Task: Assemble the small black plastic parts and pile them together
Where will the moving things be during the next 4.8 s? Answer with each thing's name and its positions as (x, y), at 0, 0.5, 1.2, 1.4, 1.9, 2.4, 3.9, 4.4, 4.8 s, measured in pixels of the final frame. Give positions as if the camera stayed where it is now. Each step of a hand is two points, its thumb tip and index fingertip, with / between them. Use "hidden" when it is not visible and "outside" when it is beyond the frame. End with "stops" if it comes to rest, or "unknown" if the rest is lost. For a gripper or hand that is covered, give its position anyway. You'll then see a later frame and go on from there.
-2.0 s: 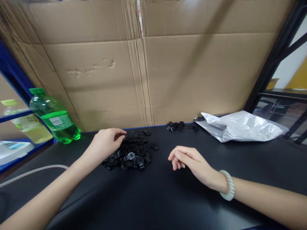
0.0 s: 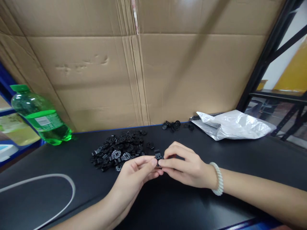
small black plastic part: (159, 160) (160, 164) (154, 154) (121, 133) hidden hidden hidden hidden hidden
small black plastic part: hidden hidden hidden hidden hidden (174, 126) (161, 168) (162, 167) (109, 140)
left hand: (161, 161)/(162, 164) (162, 165)/(165, 164) (153, 157)/(157, 155) (118, 131)/(124, 130) (122, 135)/(127, 133) (161, 179)/(173, 176) (163, 168)/(161, 168) (163, 169)/(164, 167) (105, 138)/(111, 140)
right hand: (168, 170)/(160, 167) (161, 168)/(166, 177) (161, 169)/(164, 175) (163, 159)/(164, 169) (165, 154)/(166, 166) (174, 125)/(174, 122) (163, 163)/(166, 171) (163, 162)/(168, 174) (165, 157)/(161, 166)

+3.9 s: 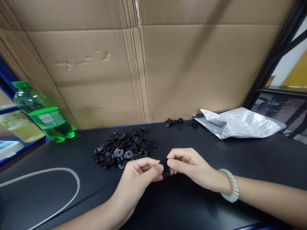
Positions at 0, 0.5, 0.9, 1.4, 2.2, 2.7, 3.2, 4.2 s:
small black plastic part: (165, 167) (165, 166) (111, 138) hidden hidden hidden hidden hidden
small black plastic part: hidden hidden hidden hidden (192, 121) (171, 169) (167, 172) (168, 179)
left hand: (167, 167)/(165, 167) (167, 168)/(168, 166) (107, 135)/(113, 137) (133, 140)/(141, 139) (171, 188)/(188, 189) (174, 192)/(172, 167) (171, 179)/(161, 178) (170, 182)/(164, 182)
right hand: (166, 162)/(170, 170) (166, 162)/(172, 174) (169, 156)/(165, 165) (173, 145)/(170, 154) (192, 121)/(191, 121) (171, 171)/(170, 165) (168, 165)/(163, 166) (165, 174)/(169, 178)

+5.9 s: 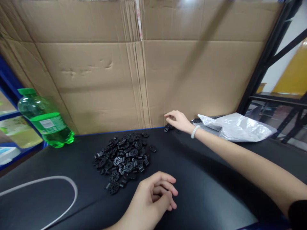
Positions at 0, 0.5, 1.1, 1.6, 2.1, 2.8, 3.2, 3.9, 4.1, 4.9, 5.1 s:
small black plastic part: hidden hidden (178, 131) (170, 162) (170, 175) (169, 179) (169, 177) hidden hidden hidden hidden
small black plastic part: hidden hidden hidden hidden hidden hidden hidden hidden (179, 128) (159, 166) (163, 168)
left hand: (173, 197)/(176, 186) (173, 199)/(176, 185) (174, 196)/(177, 187) (172, 187)/(165, 164) (170, 180)/(166, 177) (167, 176)/(167, 180) (167, 174)/(167, 176) (172, 189)/(171, 175) (172, 191)/(172, 177) (159, 163)/(158, 163) (164, 168)/(165, 168)
right hand: (167, 120)/(163, 119) (166, 135)/(162, 132) (178, 130)/(179, 129) (170, 162)/(168, 157) (171, 170)/(168, 169) (170, 173)/(174, 187) (170, 170)/(175, 184) (161, 125)/(157, 128) (175, 126)/(176, 126) (166, 173)/(162, 170) (167, 179)/(164, 167)

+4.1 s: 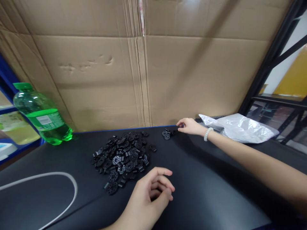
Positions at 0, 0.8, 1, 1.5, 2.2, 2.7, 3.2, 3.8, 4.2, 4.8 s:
small black plastic part: (179, 127) (159, 166) (163, 168) (168, 173) (167, 174) hidden hidden hidden hidden hidden
small black plastic part: hidden hidden hidden hidden hidden hidden (168, 135) (172, 144) (167, 162) (166, 170)
left hand: (172, 193)/(172, 177) (159, 163)/(158, 163) (164, 168)/(165, 168) (167, 172)/(170, 184) (166, 170)/(169, 182) (171, 187)/(175, 179) (170, 188)/(176, 180) (170, 172)/(171, 170) (166, 163)/(170, 167) (166, 170)/(167, 164)
right hand: (176, 125)/(176, 125) (167, 173)/(162, 170) (167, 179)/(165, 167) (169, 172)/(172, 168) (166, 169)/(169, 171) (154, 134)/(150, 133) (167, 133)/(170, 131) (173, 142)/(175, 141) (175, 172)/(173, 172) (168, 172)/(171, 177)

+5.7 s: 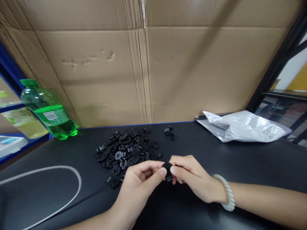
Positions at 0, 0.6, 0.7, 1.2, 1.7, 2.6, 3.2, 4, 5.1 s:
small black plastic part: (168, 171) (165, 167) (163, 166) hidden hidden hidden hidden hidden hidden
small black plastic part: hidden hidden hidden hidden (171, 132) (169, 175) (169, 176) (172, 151) hidden
left hand: (167, 170)/(169, 166) (164, 167)/(165, 163) (162, 166)/(163, 162) (172, 187)/(167, 162) (171, 191)/(174, 174) (169, 171)/(169, 163) (167, 172)/(168, 164) (171, 176)/(166, 165) (177, 190)/(175, 177)
right hand: (170, 168)/(178, 183) (166, 164)/(173, 174) (164, 163)/(172, 171) (156, 142)/(160, 152) (179, 134)/(170, 134) (168, 168)/(174, 168) (169, 170)/(174, 183) (175, 147)/(178, 160) (166, 125)/(167, 125)

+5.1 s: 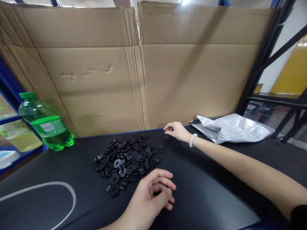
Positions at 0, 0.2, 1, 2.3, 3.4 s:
small black plastic part: (167, 134) (171, 137) (162, 167) hidden hidden
pile of black plastic parts: (125, 161) (125, 161) (125, 161) (125, 161) (126, 174)
left hand: (175, 192)/(173, 180) (171, 178)/(171, 173) (161, 166)/(161, 167) (132, 141)/(136, 139) (116, 193)/(116, 147)
right hand: (163, 131)/(164, 130) (170, 133)/(168, 132) (168, 168)/(167, 165) (167, 150)/(167, 159) (142, 187)/(147, 142)

